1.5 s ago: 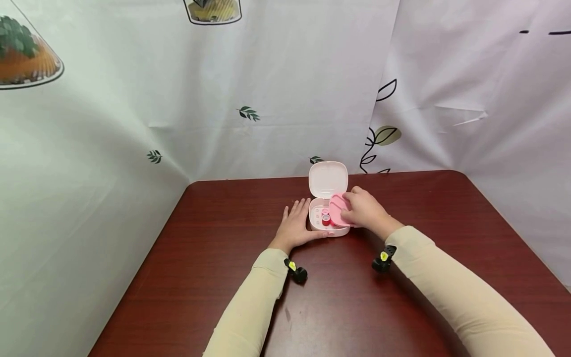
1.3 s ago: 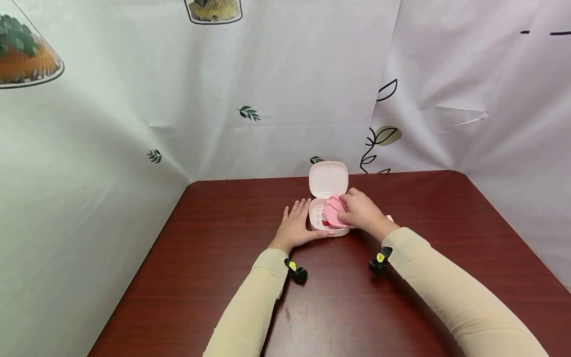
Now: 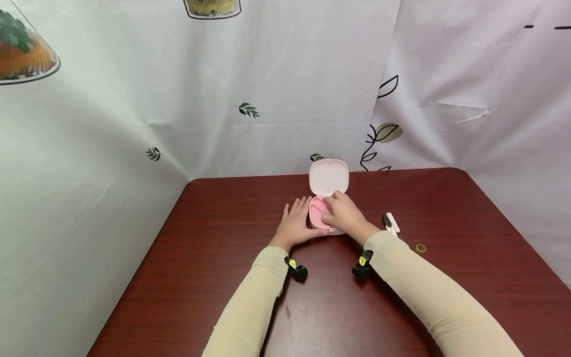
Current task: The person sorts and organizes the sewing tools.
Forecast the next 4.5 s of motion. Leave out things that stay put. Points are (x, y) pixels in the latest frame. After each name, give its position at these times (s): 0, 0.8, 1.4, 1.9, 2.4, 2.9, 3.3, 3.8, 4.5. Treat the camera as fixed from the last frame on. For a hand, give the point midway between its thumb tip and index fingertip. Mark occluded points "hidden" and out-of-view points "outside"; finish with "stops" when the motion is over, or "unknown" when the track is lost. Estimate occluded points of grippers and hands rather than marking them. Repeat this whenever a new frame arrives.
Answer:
white thread snips with dark cap: (389, 226) (390, 225) (391, 225) (388, 224) (362, 211) (331, 210) (329, 211) (324, 206) (328, 210)
right hand: (321, 208) (359, 197) (385, 226) (385, 227) (360, 214) (332, 214) (327, 215) (320, 214) (329, 209)

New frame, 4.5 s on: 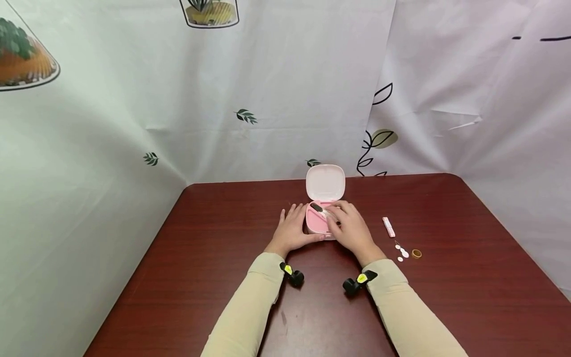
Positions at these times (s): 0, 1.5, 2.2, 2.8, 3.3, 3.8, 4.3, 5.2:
small pale pink needle tube: (389, 227) hidden (370, 207) (353, 208) (343, 205) (333, 212) stops
right hand: (325, 214) (379, 214) (367, 201) (355, 198) (343, 206) (339, 216) (341, 218) (342, 211)

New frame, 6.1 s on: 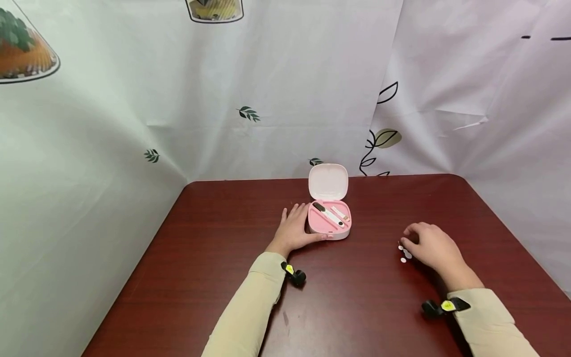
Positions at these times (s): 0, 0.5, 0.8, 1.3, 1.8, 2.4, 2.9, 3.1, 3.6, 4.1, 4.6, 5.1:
white needle threader: (407, 254) (404, 243) (403, 237) (369, 222) (344, 216) (330, 223) hidden hidden hidden (332, 227) stops
right hand: (403, 241) (406, 254) (403, 242) (370, 225) (343, 220) (326, 227) (326, 229) (328, 230) (331, 231) (334, 229) (389, 224) (415, 254)

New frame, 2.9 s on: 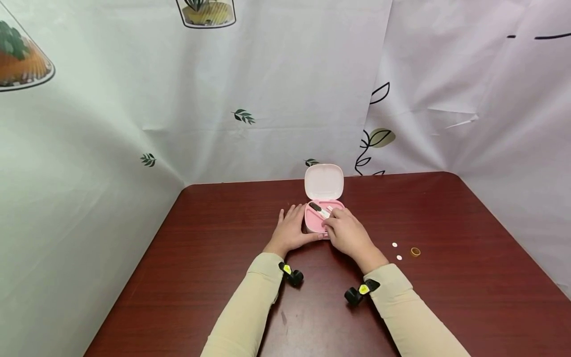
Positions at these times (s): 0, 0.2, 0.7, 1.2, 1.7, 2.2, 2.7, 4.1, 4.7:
gold ring thimble: (416, 251) (416, 251) (416, 251) (416, 251) (416, 251) (416, 251) (409, 241) (328, 222) (323, 226)
right hand: (322, 229) (324, 229) (327, 230) (330, 228) (384, 222) (410, 251) (404, 244) (322, 226) (318, 232)

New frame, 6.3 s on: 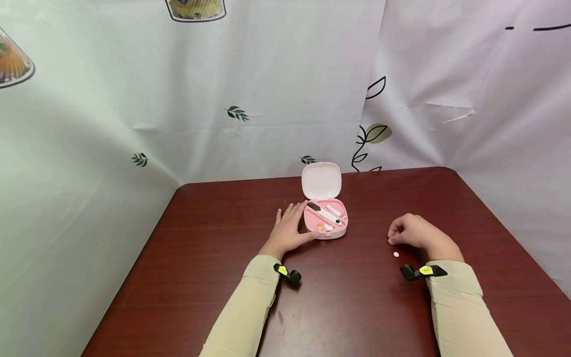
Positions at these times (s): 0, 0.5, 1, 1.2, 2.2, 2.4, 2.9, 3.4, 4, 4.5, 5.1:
small white button: (390, 241) (376, 226) (352, 213) (344, 210) (340, 212) stops
small white button: (396, 254) (396, 254) (396, 254) (396, 254) (396, 254) (396, 254) (396, 253) (396, 252) (354, 213) (341, 206) (336, 211)
right hand: (390, 243) (376, 228) (351, 211) (344, 209) (351, 209) (363, 219) (393, 255) (395, 254) (353, 215) (340, 206) (349, 179)

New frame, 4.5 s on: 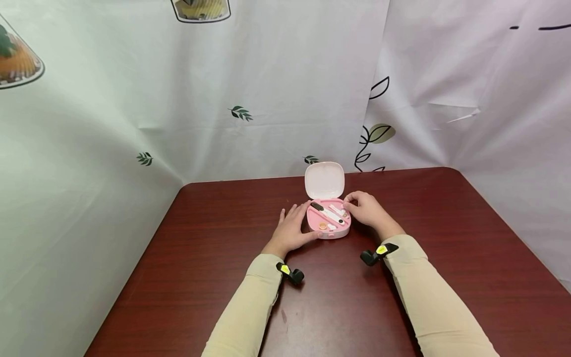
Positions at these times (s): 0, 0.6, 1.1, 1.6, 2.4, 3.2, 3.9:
pale pink sewing box with hinged lid: (326, 197) (326, 197) (327, 197) (325, 199) (328, 202) (328, 210) (328, 218)
left hand: (314, 218) (298, 192) (302, 187) (301, 192) (306, 183) (310, 203) (315, 220)
right hand: (343, 205) (352, 179) (344, 182) (342, 187) (335, 177) (336, 203) (338, 223)

